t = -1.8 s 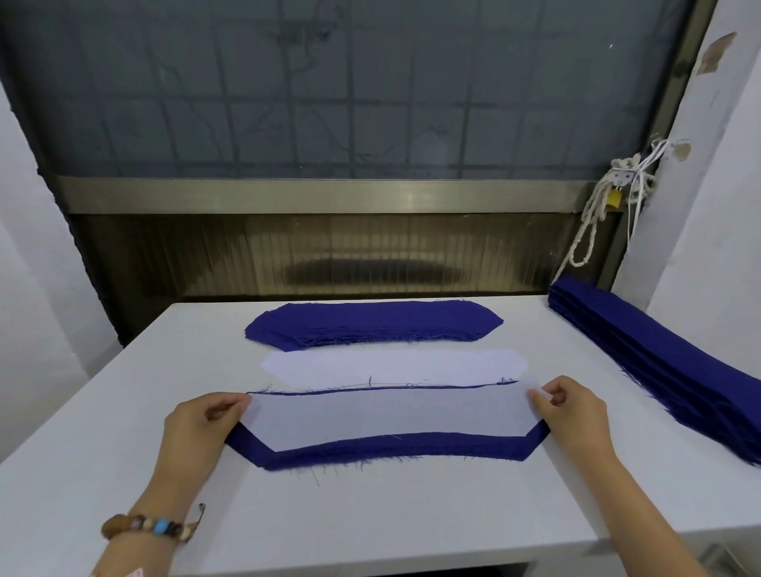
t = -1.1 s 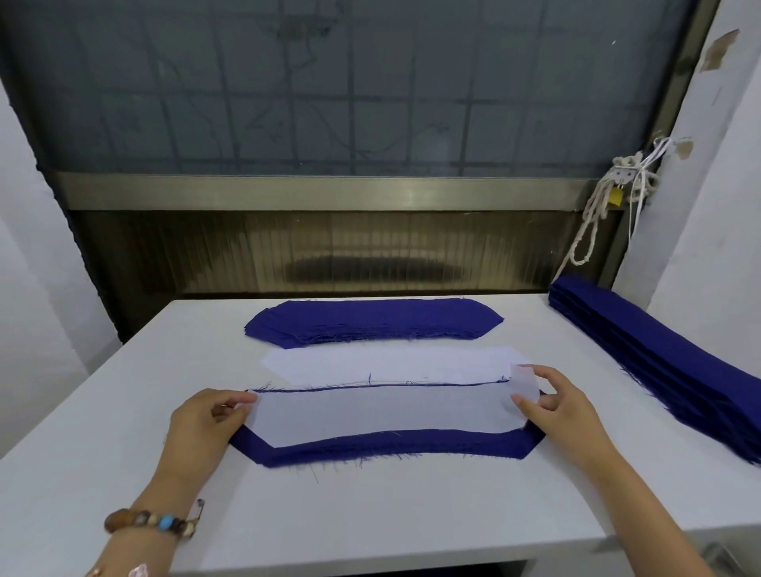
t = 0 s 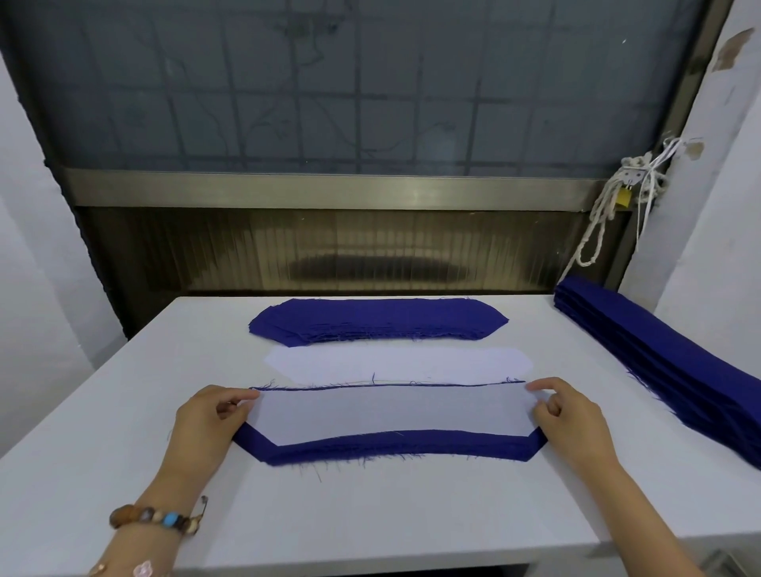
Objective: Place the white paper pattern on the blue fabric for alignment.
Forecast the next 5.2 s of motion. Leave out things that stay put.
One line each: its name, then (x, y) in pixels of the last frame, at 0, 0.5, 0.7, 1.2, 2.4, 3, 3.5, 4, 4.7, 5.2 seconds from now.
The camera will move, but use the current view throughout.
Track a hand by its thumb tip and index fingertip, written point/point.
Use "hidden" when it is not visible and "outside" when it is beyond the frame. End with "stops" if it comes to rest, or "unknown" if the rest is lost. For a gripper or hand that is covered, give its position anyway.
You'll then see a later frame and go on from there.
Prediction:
left hand: (242, 408)/(257, 398) (238, 403)/(254, 390) (250, 399)/(260, 386) (290, 434)/(287, 411) (355, 347)/(359, 344) (366, 349)/(365, 333) (356, 345)/(354, 344) (360, 345)/(357, 332) (361, 344)/(351, 347) (360, 345)/(358, 337)
right hand: (548, 411)/(530, 395) (544, 410)/(529, 398) (525, 403)/(521, 394) (493, 434)/(498, 415) (397, 354)/(395, 353) (384, 353)/(384, 335) (384, 352)/(383, 340) (383, 355)/(391, 348) (384, 355)/(392, 350) (384, 354)/(386, 330)

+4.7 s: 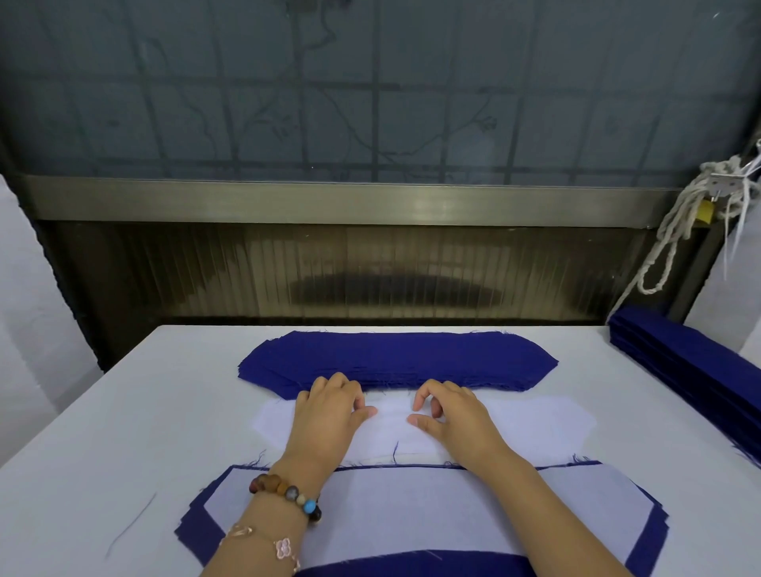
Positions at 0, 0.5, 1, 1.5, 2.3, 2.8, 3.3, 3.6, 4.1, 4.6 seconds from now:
white paper pattern: (420, 431) (419, 429) (419, 431) (419, 429) (422, 422) (421, 420) (420, 421) (418, 421) (417, 405) (420, 399)
left hand: (377, 398)/(364, 401) (376, 400)/(374, 389) (374, 389)/(372, 387) (379, 402)/(369, 398) (365, 407)/(339, 406) (350, 414)/(325, 403) (307, 414)/(282, 415) (282, 410)/(260, 423) (271, 387)/(272, 386) (261, 388)/(259, 383)
right hand: (406, 413)/(416, 406) (406, 412)/(409, 378) (407, 410)/(409, 384) (407, 411)/(402, 392) (493, 397)/(503, 389) (509, 399)/(524, 394) (543, 400)/(569, 389) (557, 402)/(576, 396) (567, 371)/(574, 376) (585, 383)/(592, 384)

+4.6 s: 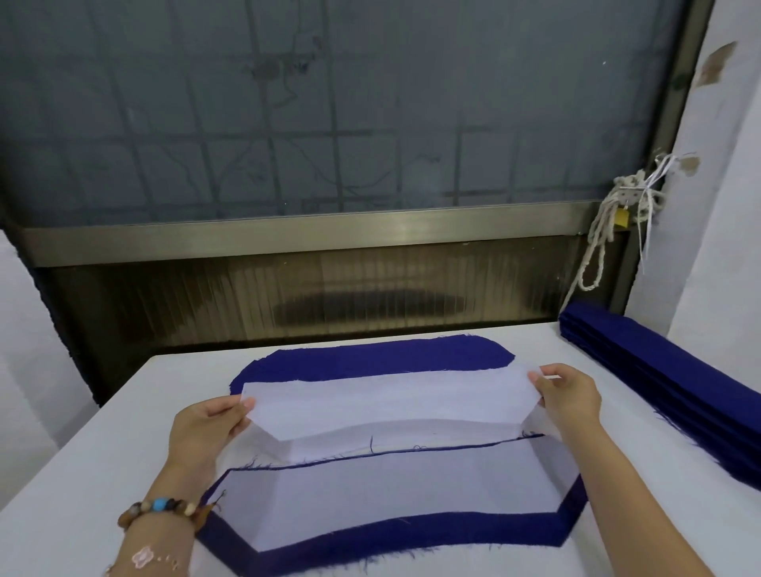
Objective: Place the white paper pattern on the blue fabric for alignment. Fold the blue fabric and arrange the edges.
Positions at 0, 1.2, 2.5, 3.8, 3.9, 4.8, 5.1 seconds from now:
white paper pattern: (391, 397) (393, 454) (393, 478) stops
left hand: (251, 400)/(249, 396) (222, 476)/(224, 473) (215, 501)/(226, 483) (266, 490)/(264, 490) (277, 499)/(265, 491) (318, 366)/(323, 369) (323, 362)/(318, 372)
right hand: (532, 371)/(537, 371) (553, 417)/(555, 427) (556, 444)/(564, 453) (506, 450)/(518, 458) (503, 453)/(518, 458) (393, 361)/(389, 360) (373, 358)/(385, 361)

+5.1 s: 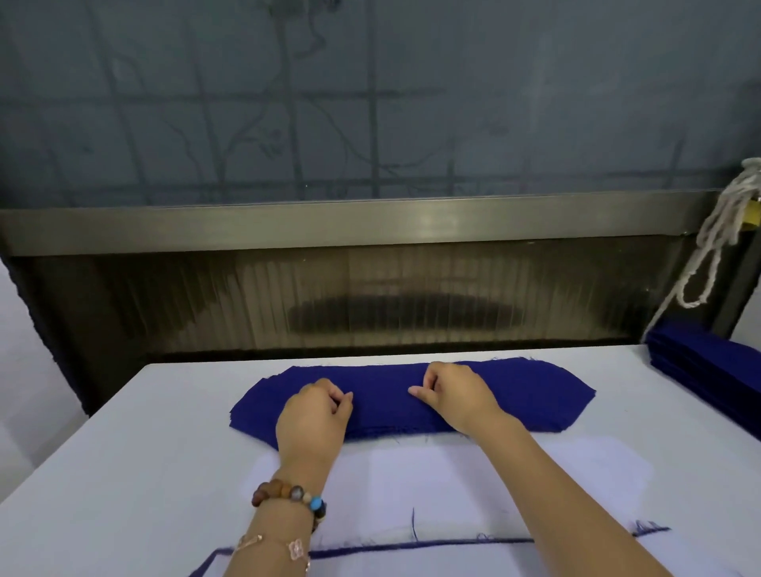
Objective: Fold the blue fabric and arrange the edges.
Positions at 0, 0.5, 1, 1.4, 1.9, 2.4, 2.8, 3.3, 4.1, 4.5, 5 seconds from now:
blue fabric piece: (410, 399) (410, 399) (410, 399) (410, 399) (410, 395) (410, 385) (418, 387) (425, 388) (427, 383) (427, 380) (423, 398)
left hand: (347, 388)/(341, 400) (317, 380)/(294, 361) (307, 387)/(279, 368) (296, 389)/(268, 370) (289, 365)/(279, 357) (266, 376)/(272, 370) (270, 379)/(269, 374) (269, 379)/(265, 371) (285, 379)/(287, 368) (276, 381)/(276, 369) (253, 391)/(248, 378)
right hand: (410, 385)/(425, 389) (414, 382)/(417, 359) (413, 384)/(416, 359) (416, 383)/(417, 360) (418, 383)/(416, 363) (414, 382)/(419, 345) (466, 374)/(477, 364) (562, 377)/(572, 384) (569, 373)/(572, 375) (576, 366)/(570, 366) (599, 389)/(591, 395)

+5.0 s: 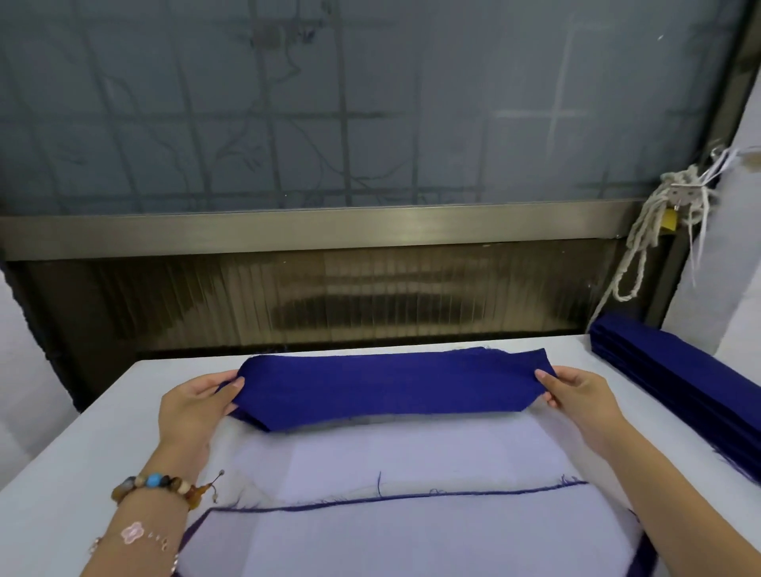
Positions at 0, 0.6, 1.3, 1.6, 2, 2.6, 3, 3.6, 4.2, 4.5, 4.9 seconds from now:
blue fabric piece: (392, 384) (399, 479) (407, 501) (407, 509) (399, 536) (399, 529) (399, 529) (401, 526) (402, 527) stops
left hand: (239, 380)/(234, 368) (199, 479)/(198, 473) (185, 514)/(187, 492) (185, 522)/(189, 503) (196, 530)/(196, 513) (197, 531)/(197, 512) (197, 537)/(196, 518) (194, 534)/(200, 523) (173, 552)/(198, 529) (171, 546)/(199, 514) (254, 565)/(246, 549)
right hand: (539, 371)/(534, 376) (607, 465)/(607, 483) (644, 492)/(630, 498) (648, 507)/(639, 523) (607, 512)/(619, 531) (608, 492)/(620, 514) (612, 499)/(620, 516) (613, 495)/(624, 511) (620, 500)/(613, 503) (606, 499)/(600, 510) (556, 540)/(557, 532)

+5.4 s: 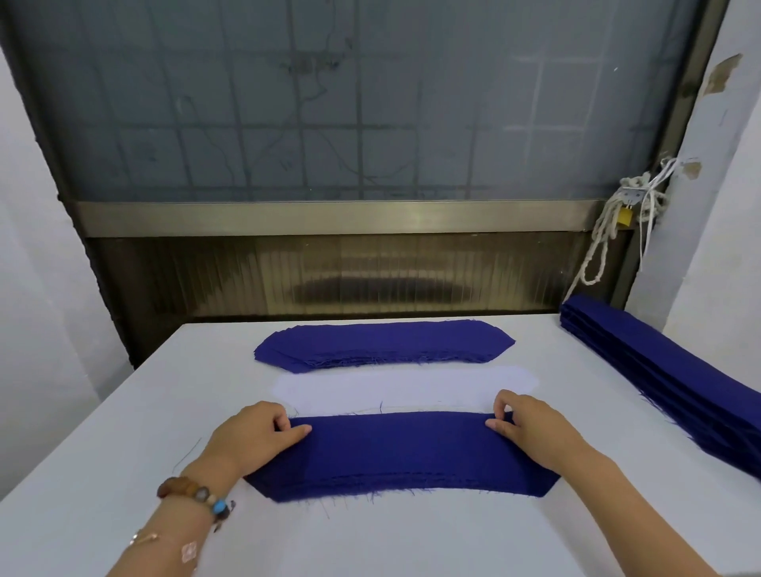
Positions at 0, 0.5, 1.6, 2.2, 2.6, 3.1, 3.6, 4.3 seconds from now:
left hand: (309, 424)/(281, 440) (337, 339)/(335, 352) (342, 332)/(335, 325) (308, 333)/(281, 327) (294, 332)/(287, 332) (296, 319)/(294, 314) (305, 320)/(315, 318) (299, 323)/(312, 323)
right hand: (487, 416)/(502, 422) (421, 351)/(423, 354) (380, 334)/(387, 322) (380, 336)/(384, 323) (383, 335)/(385, 324) (384, 336)/(385, 324) (382, 339)/(389, 307) (435, 331)/(444, 328)

